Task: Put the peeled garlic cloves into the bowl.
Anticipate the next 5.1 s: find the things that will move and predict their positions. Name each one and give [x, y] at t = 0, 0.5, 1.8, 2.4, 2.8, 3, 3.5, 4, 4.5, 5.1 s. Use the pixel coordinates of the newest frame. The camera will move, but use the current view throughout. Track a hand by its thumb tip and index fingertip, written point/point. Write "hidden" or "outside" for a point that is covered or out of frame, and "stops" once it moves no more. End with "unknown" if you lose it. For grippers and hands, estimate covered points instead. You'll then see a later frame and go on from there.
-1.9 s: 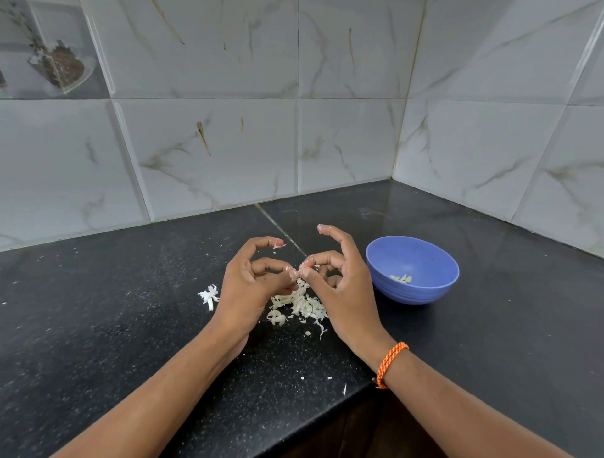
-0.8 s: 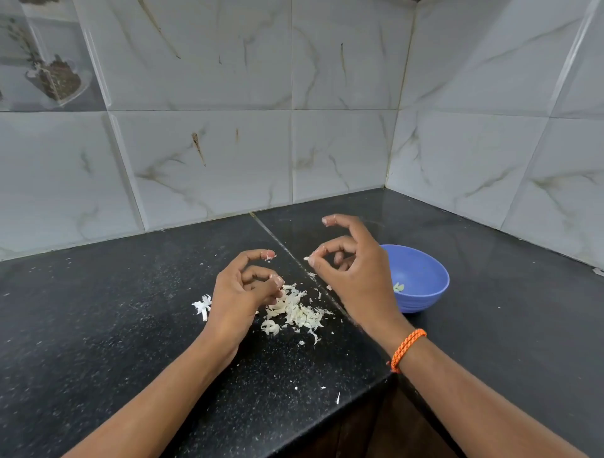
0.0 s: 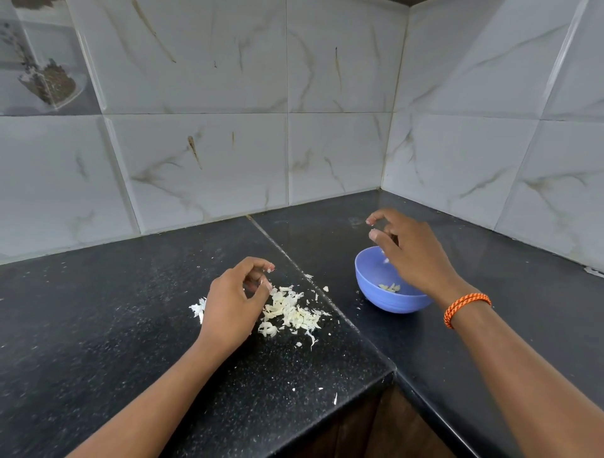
small garlic clove: hidden hidden hidden hidden [305, 291] [309, 295] [304, 287] [301, 280] [295, 285] [289, 283]
left hand: [265, 281]/[273, 270] [264, 290]/[271, 289] [282, 328]/[276, 320] [269, 299]/[278, 299] [266, 286]/[274, 286] [269, 286]/[275, 286] [269, 283]/[277, 281] [293, 295]/[294, 275] [291, 287]/[288, 294] [282, 283]/[280, 288]
right hand: [374, 232]/[370, 224] [314, 277]/[298, 271] [309, 293]/[298, 288] [313, 285]/[299, 288] [309, 292]/[311, 295] [313, 297]/[309, 293] [309, 286]/[308, 292] [308, 276]/[305, 282] [306, 279]/[298, 281] [299, 285]/[291, 281]

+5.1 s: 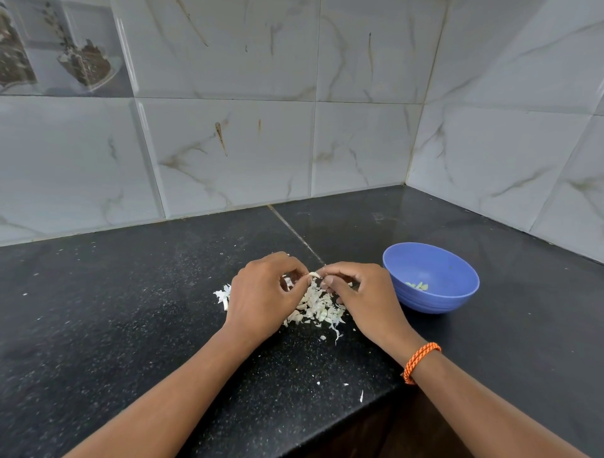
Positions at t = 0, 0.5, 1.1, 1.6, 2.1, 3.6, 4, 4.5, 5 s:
small garlic clove: [315, 275] [319, 277] [314, 279] [340, 289] hidden [316, 280] [317, 284] [319, 282] [319, 278]
left hand: [309, 274]/[307, 280] [319, 276]/[313, 281] [309, 276]/[310, 279] [302, 272]/[314, 253] [291, 267]/[302, 254] [315, 280]/[309, 281] [315, 283]/[311, 284] [318, 281]/[313, 280] [312, 277]/[307, 279]
right hand: [326, 278]/[318, 274] [324, 276]/[320, 272] [324, 279]/[316, 278] [345, 284]/[340, 289] [348, 285]/[338, 291] [328, 279]/[320, 272] [319, 286]/[317, 281] [322, 284]/[318, 275] [325, 283]/[327, 277]

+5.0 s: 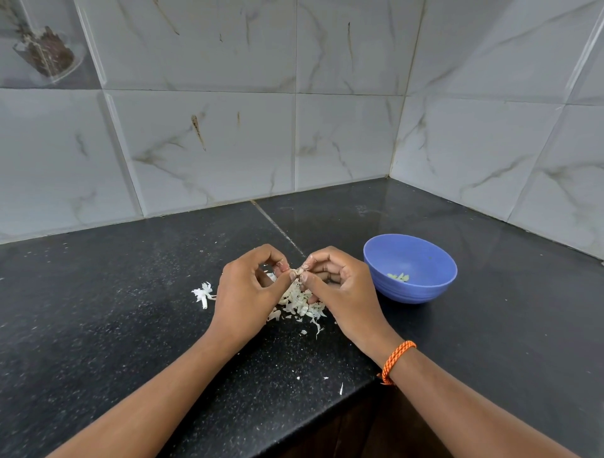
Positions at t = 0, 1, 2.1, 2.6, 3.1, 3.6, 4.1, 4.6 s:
left hand: [292, 271]/[285, 274] [290, 275]/[289, 267] [297, 274]/[298, 270] [294, 269]/[295, 269] [288, 264]/[290, 271] stops
right hand: [305, 277]/[306, 270] [310, 273]/[309, 266] [306, 274]/[309, 265] [319, 264]/[310, 255] [311, 263]/[311, 274] [301, 264]/[319, 281] [318, 274]/[330, 280] [317, 257]/[306, 261]

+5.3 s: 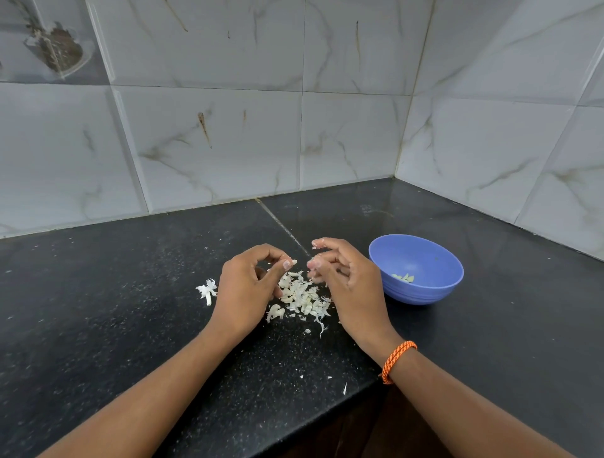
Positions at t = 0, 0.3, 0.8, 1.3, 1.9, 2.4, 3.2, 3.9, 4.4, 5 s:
small garlic clove: [293, 263] [295, 264] [300, 270] stops
left hand: [287, 259]/[288, 265] [290, 260]/[290, 266] [296, 268]/[296, 268] [296, 268]/[296, 267] [295, 269]/[295, 267] [295, 268]/[295, 268] [295, 269]/[295, 269] [298, 269]/[296, 271] [295, 265]/[298, 272] [295, 261]/[299, 272]
right hand: [316, 261]/[316, 244] [312, 270]/[311, 241] [319, 267]/[310, 244] [312, 273]/[317, 241] [315, 277]/[315, 240] [309, 274]/[317, 236] [318, 276]/[313, 245] [310, 270]/[308, 243] [304, 269]/[311, 242] [303, 271]/[313, 225]

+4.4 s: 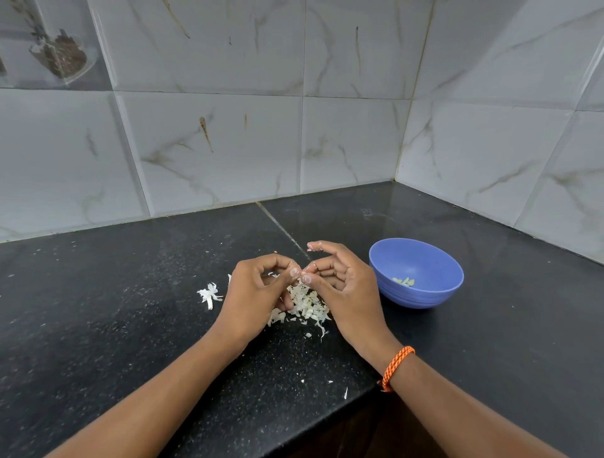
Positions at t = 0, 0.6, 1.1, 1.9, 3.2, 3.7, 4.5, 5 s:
small garlic clove: [301, 274] [301, 273] [384, 258] hidden hidden hidden hidden hidden
small garlic clove: hidden hidden hidden [295, 280] [320, 282] [313, 280] [301, 277] [303, 276]
left hand: [295, 269]/[299, 276] [295, 265]/[300, 276] [277, 264]/[281, 271] [277, 287]/[276, 285] [281, 268]/[284, 262] [278, 268]/[285, 251] [298, 282]/[300, 268] [303, 277]/[303, 274]
right hand: [304, 273]/[312, 246] [303, 275]/[314, 229] [415, 240]/[388, 221] [303, 277]/[292, 276] [324, 275]/[316, 279] [334, 272]/[329, 281] [310, 274]/[305, 274] [307, 276]/[309, 235]

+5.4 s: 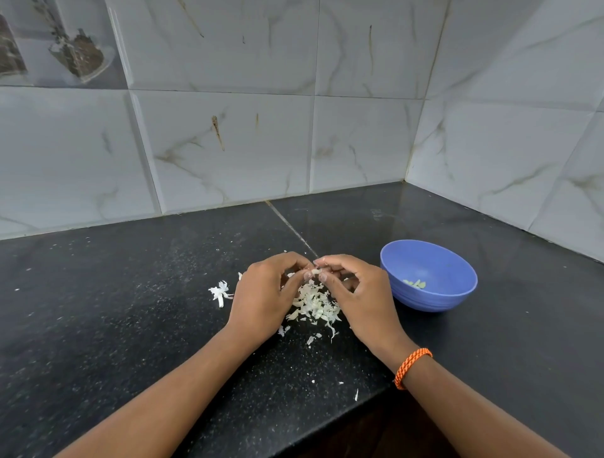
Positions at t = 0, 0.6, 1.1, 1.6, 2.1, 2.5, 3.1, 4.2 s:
small garlic clove: [315, 272] [325, 277] [331, 291] [324, 278] [318, 275] [316, 274] [313, 278] [319, 277]
left hand: [310, 269]/[312, 274] [303, 264]/[304, 273] [296, 266]/[301, 265] [294, 269]/[303, 261] [318, 277]/[313, 274] [308, 276]/[311, 278] [307, 277]/[307, 284] [315, 274]/[315, 280]
right hand: [322, 273]/[318, 262] [329, 275]/[327, 276] [335, 287]/[329, 290] [331, 273]/[323, 280] [326, 277]/[322, 267] [323, 278]/[321, 268] [318, 280]/[317, 273] [320, 277]/[323, 273]

